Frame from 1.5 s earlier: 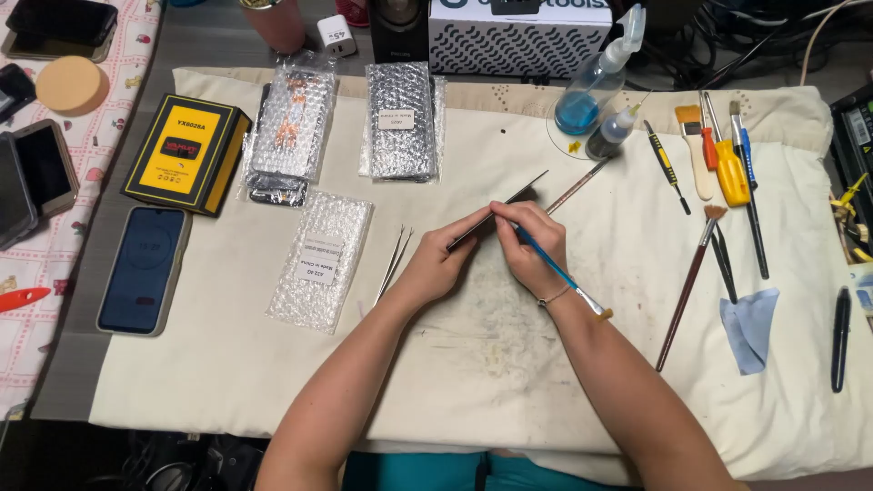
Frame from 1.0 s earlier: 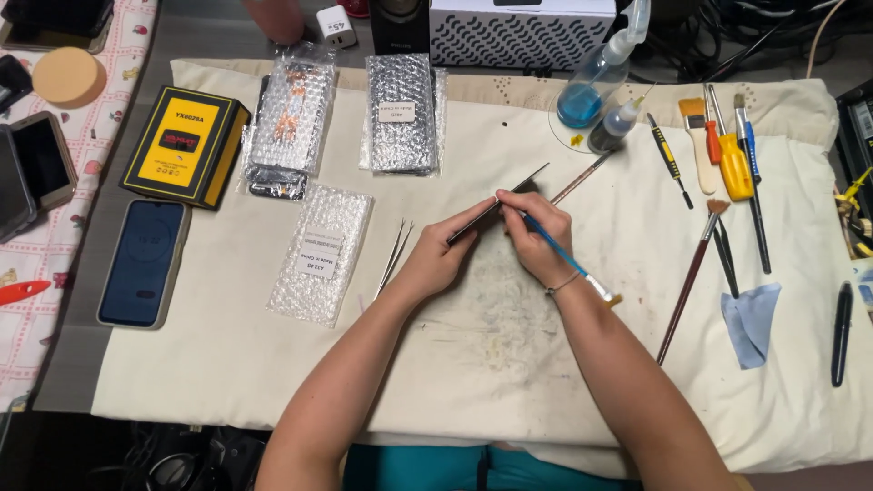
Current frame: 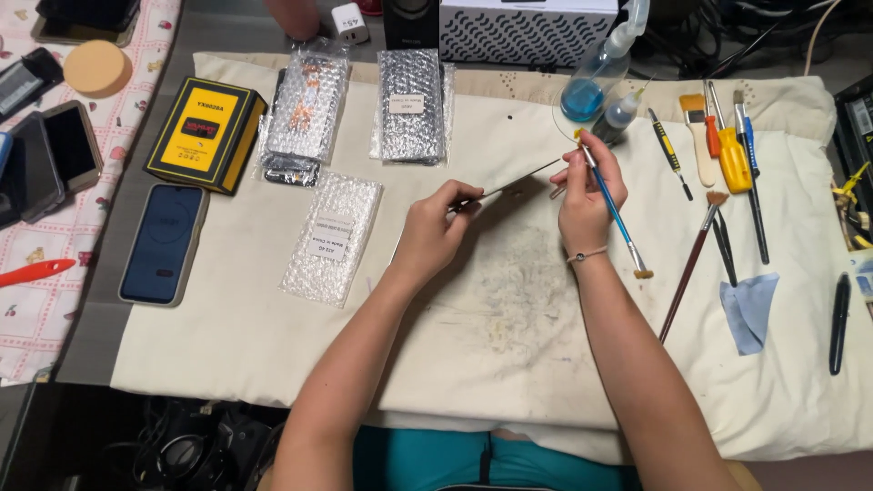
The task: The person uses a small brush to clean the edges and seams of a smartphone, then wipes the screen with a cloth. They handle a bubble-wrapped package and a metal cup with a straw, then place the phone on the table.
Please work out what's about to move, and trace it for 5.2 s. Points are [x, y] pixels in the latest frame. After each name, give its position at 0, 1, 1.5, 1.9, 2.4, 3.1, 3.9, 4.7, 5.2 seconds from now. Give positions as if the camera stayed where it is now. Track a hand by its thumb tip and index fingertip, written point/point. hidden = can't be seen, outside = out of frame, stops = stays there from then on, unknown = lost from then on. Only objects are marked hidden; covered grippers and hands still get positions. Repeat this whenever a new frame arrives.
thin black smartphone screen panel: [507, 184] [509, 161] [515, 163] [518, 165] [517, 166] [520, 162] [517, 165] stops
blue-handled small brush: [612, 207] [670, 117] [667, 122] [671, 131] [658, 139] [620, 185] [612, 195] [622, 195] [653, 161]
left hand: [477, 208]/[479, 199] [522, 161]/[538, 128] [523, 168]/[534, 131] [524, 167]/[540, 133] [525, 167]/[540, 133] [524, 173]/[537, 131] [515, 180]/[536, 139] [513, 176]/[539, 138] [522, 164]/[537, 131]
right hand: [580, 154]/[582, 134] [552, 134]/[549, 132] [552, 136]/[554, 129] [552, 136]/[548, 135] [532, 149]/[529, 148] [501, 176]/[497, 172] [510, 176]/[503, 170] [523, 158]/[518, 152] [545, 148]/[539, 140]

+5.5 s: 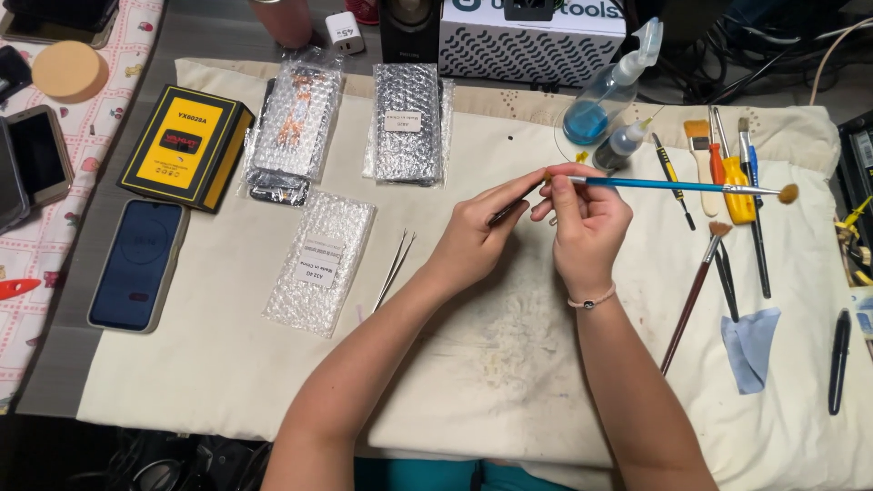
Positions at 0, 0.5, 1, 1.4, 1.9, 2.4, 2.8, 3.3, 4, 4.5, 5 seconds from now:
blue-handled small brush: [678, 185] [679, 174] [678, 196] [649, 210] [635, 226] [609, 252] [609, 266] [635, 248] [676, 203] [673, 188] [667, 183]
right hand: [561, 177]/[555, 171] [563, 174]/[555, 172] [553, 180]/[548, 177] [529, 192]/[522, 187] [509, 210]/[503, 205] [496, 215]/[491, 211] [504, 213]/[499, 204] [520, 203]/[514, 193] [557, 179]/[550, 171] stops

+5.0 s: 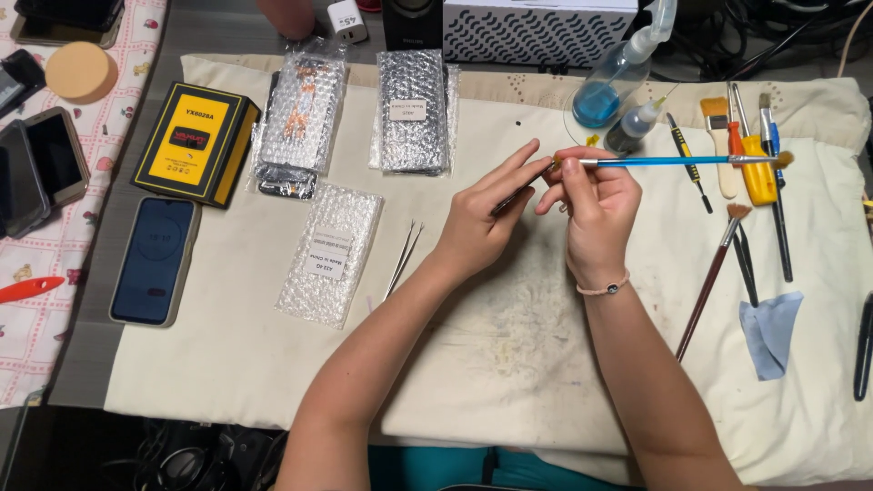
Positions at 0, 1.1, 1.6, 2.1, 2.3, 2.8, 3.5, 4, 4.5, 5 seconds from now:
blue-handled small brush: [679, 161] [631, 231] [621, 237] [619, 236] [615, 238] [626, 234] [668, 193] [682, 164] [653, 198] [618, 219]
right hand: [570, 157]/[561, 152] [506, 198]/[499, 195] [500, 201]/[497, 194] [500, 202]/[496, 196] [499, 204]/[495, 198] [510, 194]/[505, 192] [550, 165]/[547, 159] [566, 156]/[557, 153] [534, 183]/[532, 173] [500, 211]/[496, 206]

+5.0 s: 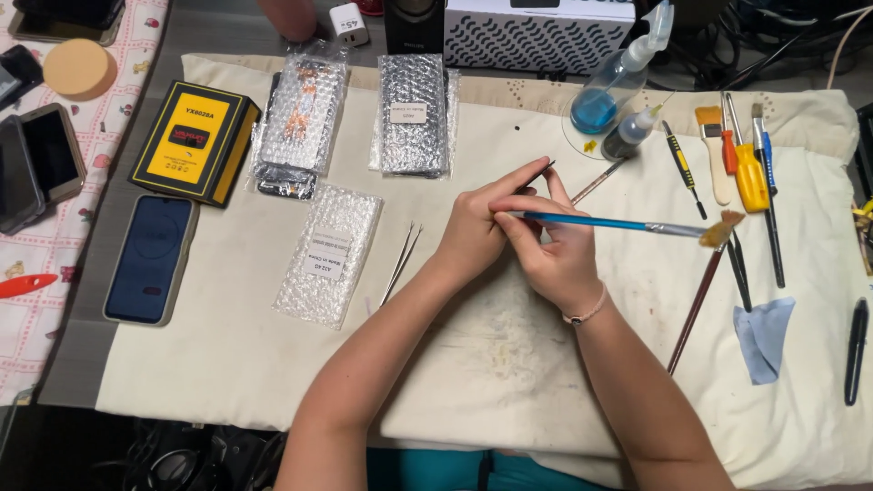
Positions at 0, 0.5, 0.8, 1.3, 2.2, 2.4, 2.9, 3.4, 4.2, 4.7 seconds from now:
thin black smartphone screen panel: [524, 185] [523, 178] [494, 204] [507, 195] stops
blue-handled small brush: [617, 224] [702, 154] [636, 145] [642, 162] [644, 145] [635, 147] [605, 196] [595, 199] [566, 234] [550, 255]
left hand: [533, 201]/[542, 160] [470, 210]/[482, 195] [457, 233]/[473, 207] [468, 232]/[483, 203] stops
right hand: [500, 214]/[496, 209] [600, 140]/[591, 139] [552, 159]/[544, 157] [564, 156]/[557, 150] [560, 155]/[552, 154] [549, 161]/[541, 163] [519, 182]/[515, 179] [511, 191]/[504, 190] [490, 212]/[480, 210] [473, 229]/[466, 224]

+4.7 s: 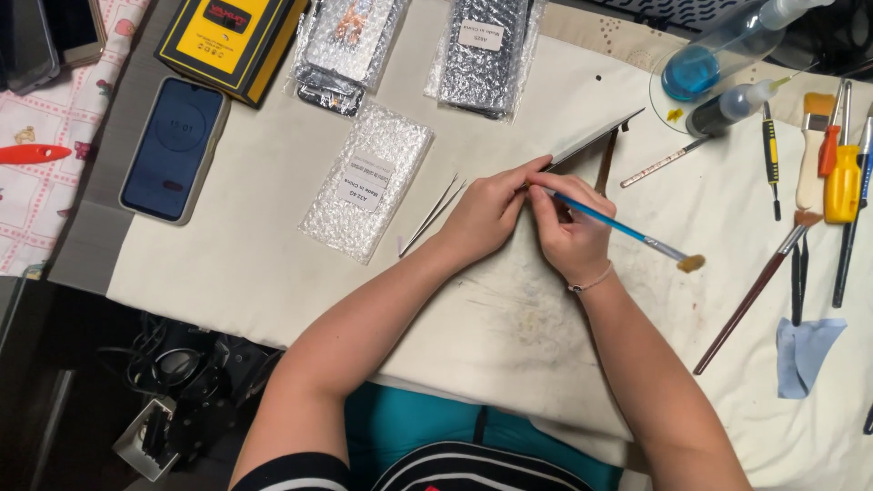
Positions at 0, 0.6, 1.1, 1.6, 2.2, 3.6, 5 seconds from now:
blue-handled small brush: [619, 228] [605, 246] [616, 234] [643, 212] [675, 193] [742, 169] [684, 189]
right hand: [537, 183]/[530, 177] [530, 187]/[522, 179] [541, 178]/[535, 171] [575, 160]/[568, 149] [592, 151]/[587, 141] [649, 128]/[645, 120] [597, 147]/[592, 141]

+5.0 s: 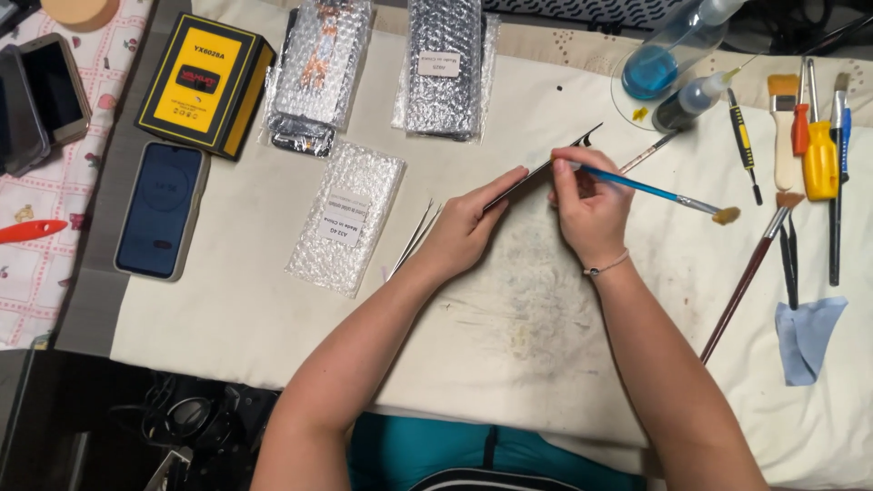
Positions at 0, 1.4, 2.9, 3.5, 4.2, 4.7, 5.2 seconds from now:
blue-handled small brush: [652, 190] [582, 250] [600, 237] [630, 213] [688, 174] [677, 180] [638, 207]
right hand: [562, 158]/[557, 152] [506, 197]/[505, 193] [535, 177]/[533, 173] [573, 152]/[571, 144] [609, 123]/[607, 117] [603, 128]/[602, 126] [564, 153]/[563, 149]

